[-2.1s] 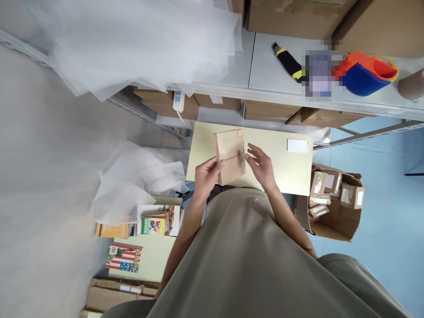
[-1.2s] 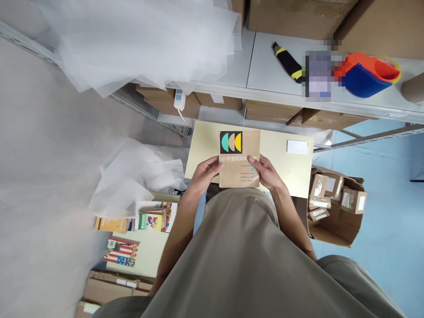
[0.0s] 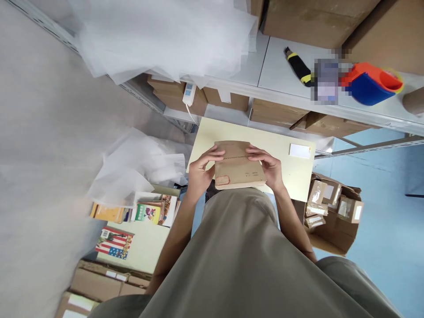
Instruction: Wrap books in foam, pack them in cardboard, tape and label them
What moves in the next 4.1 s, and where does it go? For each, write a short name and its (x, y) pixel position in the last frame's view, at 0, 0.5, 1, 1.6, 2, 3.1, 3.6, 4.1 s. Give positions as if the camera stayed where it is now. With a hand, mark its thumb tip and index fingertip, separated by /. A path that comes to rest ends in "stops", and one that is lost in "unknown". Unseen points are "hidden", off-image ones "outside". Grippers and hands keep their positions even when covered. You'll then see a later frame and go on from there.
small brown book with colorful half-circles: (237, 165) (232, 156) (234, 155) (233, 158) (245, 147) (208, 156) (216, 151) (209, 139)
left hand: (223, 162)/(222, 161) (219, 161)/(214, 148) (218, 154)/(219, 160) (212, 148)/(221, 152) (239, 166)/(248, 162) unknown
right hand: (251, 163)/(250, 160) (251, 157)/(251, 147) (248, 155)/(252, 161) (255, 151)/(249, 158) (238, 157)/(241, 154) (214, 165)/(215, 166) (223, 153)/(225, 153) (210, 141)/(213, 142)

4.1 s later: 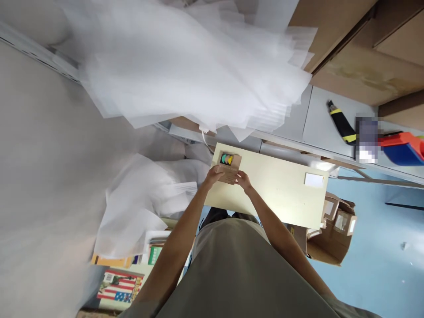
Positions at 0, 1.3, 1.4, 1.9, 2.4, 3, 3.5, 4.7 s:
right hand: (231, 173)/(233, 172) (183, 165)/(180, 149) (187, 164)/(185, 149) (197, 157)/(201, 144) (207, 145)/(222, 117) (197, 154)/(212, 122) (203, 133)/(214, 107) (177, 188)/(183, 181)

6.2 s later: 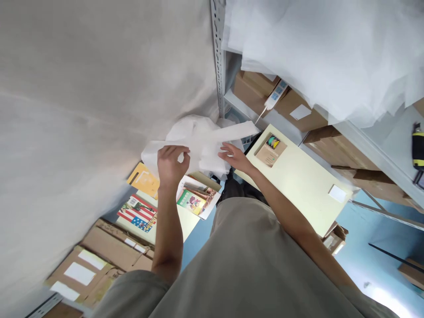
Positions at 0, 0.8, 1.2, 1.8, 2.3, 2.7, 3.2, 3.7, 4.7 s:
long white foam strip: (202, 141) (194, 167) (187, 169) (173, 141) (196, 135) (249, 138) (256, 162) (248, 168) (252, 173)
left hand: (184, 153)/(189, 152) (182, 161)/(186, 161) (184, 157)/(187, 155) unknown
right hand: (216, 154)/(219, 144) (191, 160)/(191, 162) (190, 158)/(191, 161) (194, 136)/(185, 139) (225, 128)/(212, 136) (285, 146)/(270, 143) (311, 187)/(304, 183) (304, 192)/(310, 188) (319, 208)/(314, 210)

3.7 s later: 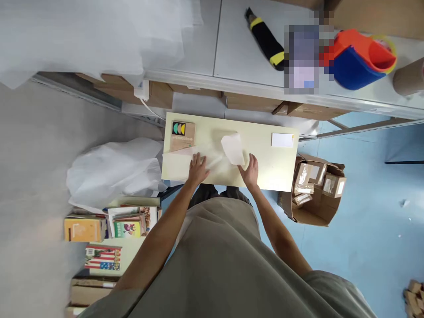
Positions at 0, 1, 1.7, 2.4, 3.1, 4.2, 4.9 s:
small brown book with colorful half-circles: (182, 137) (182, 137) (182, 137) (182, 137) (182, 137) (182, 135) (220, 152)
long white foam strip: (211, 161) (218, 162) (215, 161) (218, 161) (233, 165) stops
left hand: (209, 170)/(205, 157) (211, 173)/(207, 163) (209, 175)/(207, 164) (210, 175)/(208, 162) (191, 167)/(187, 152) (179, 136)/(176, 135) (214, 142)/(210, 145)
right hand: (239, 163)/(247, 154) (271, 169)/(270, 172) (272, 153)/(269, 149) (256, 162)/(261, 151) (236, 163)/(245, 153) (193, 172)/(189, 157) (237, 151)/(229, 152)

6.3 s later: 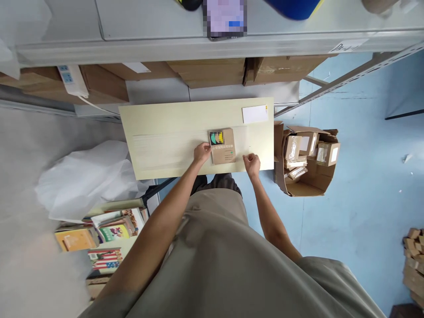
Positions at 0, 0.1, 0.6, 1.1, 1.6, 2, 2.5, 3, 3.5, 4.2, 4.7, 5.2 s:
small brown book with colorful half-circles: (223, 146) (223, 146) (221, 145) (221, 146) (222, 146) (221, 146) (213, 142) (211, 143) (198, 147) stops
long white foam strip: (189, 149) (188, 150) (184, 143) (184, 143) (186, 143) (186, 140) (185, 135) (189, 135) (193, 139) (193, 141) (195, 145) (193, 145)
left hand: (211, 148)/(212, 146) (211, 149)/(212, 147) (221, 151)/(212, 145) (225, 154)/(212, 148) (222, 155)/(211, 148) (220, 157)/(216, 153) (213, 162)/(214, 151) (209, 159)/(207, 157) (193, 161)/(196, 163) (192, 163)/(189, 152) (192, 161)/(191, 150) (195, 164)/(192, 150)
right hand: (244, 155)/(245, 158) (240, 156)/(240, 159) (224, 161)/(221, 159) (230, 144)/(226, 139) (229, 134)/(233, 132) (224, 131)/(228, 130) (214, 131)/(219, 120) (215, 137)/(210, 137) (195, 135)/(193, 127) (195, 137)/(192, 130) (204, 142)/(206, 133) (204, 149)/(208, 150)

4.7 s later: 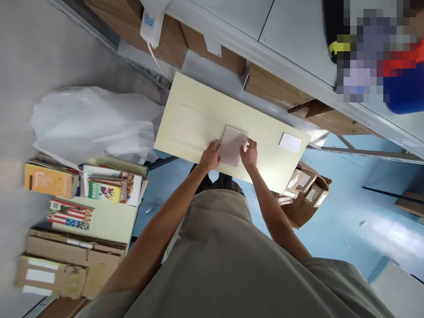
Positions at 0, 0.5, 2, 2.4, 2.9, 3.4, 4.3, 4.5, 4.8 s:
small brown book with colorful half-circles: (233, 146) (232, 148) (208, 139) (209, 138) (200, 135) (180, 123) (178, 103) stops
long white foam strip: (211, 137) (213, 139) (201, 134) (202, 134) (197, 134) (180, 123) (178, 103) stops
left hand: (219, 157)/(222, 145) (218, 160)/(221, 145) (189, 154)/(198, 136) (191, 151)/(199, 134) (190, 153)/(199, 135) (171, 124)/(179, 123) (169, 113)/(174, 106) (170, 113)/(175, 106) (168, 131)/(172, 123)
right hand: (240, 146)/(244, 138) (238, 152)/(239, 154) (213, 151)/(218, 150) (213, 148)/(217, 148) (202, 145)/(206, 146) (176, 133)/(182, 132) (188, 115)/(192, 109) (187, 115)/(192, 111) (185, 132)/(186, 127)

